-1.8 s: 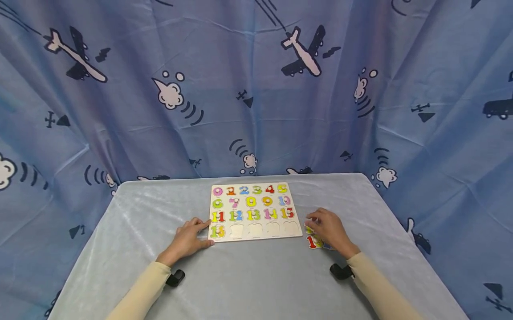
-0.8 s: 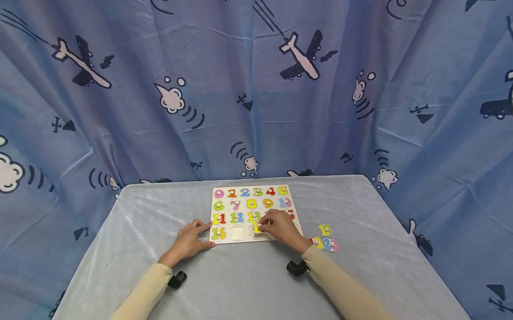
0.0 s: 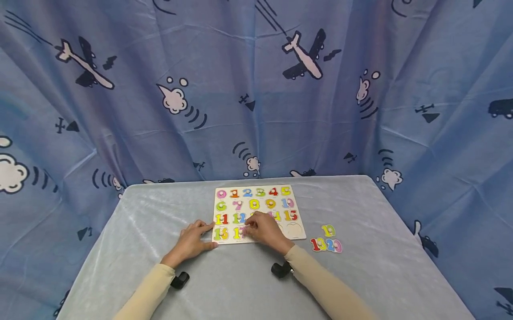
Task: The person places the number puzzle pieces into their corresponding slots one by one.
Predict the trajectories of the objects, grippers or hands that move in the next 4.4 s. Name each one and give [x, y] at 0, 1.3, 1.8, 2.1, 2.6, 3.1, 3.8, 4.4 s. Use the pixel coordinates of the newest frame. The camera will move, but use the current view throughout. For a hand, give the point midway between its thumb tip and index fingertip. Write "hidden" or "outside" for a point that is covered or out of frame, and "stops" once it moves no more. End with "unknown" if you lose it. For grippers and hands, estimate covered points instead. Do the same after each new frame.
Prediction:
yellow and green number 19 puzzle piece: [329, 231] [324, 225] [273, 223] [260, 229] stops
right hand: [254, 228] [333, 223] [282, 222] [267, 228] [266, 231] stops

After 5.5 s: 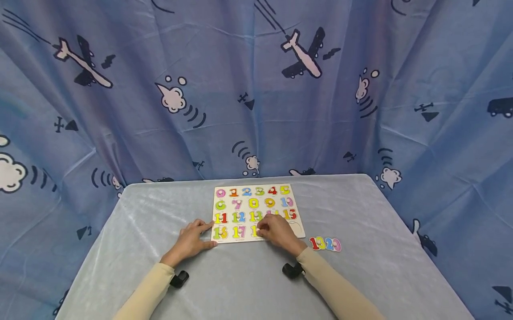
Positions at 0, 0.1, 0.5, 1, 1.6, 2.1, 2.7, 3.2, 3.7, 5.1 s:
yellow and green number 19 puzzle piece: [257, 230] [257, 230] [256, 230] [260, 228] [276, 228] stops
red and yellow number 18 puzzle piece: [318, 244] [318, 244] [318, 244] [318, 244] [318, 244] [318, 243] [317, 243] [276, 227] [257, 230] [258, 230]
right hand: [266, 231] [267, 231] [275, 224] [268, 228] [284, 229] [299, 225] [327, 242] [287, 228] [266, 229] [341, 243]

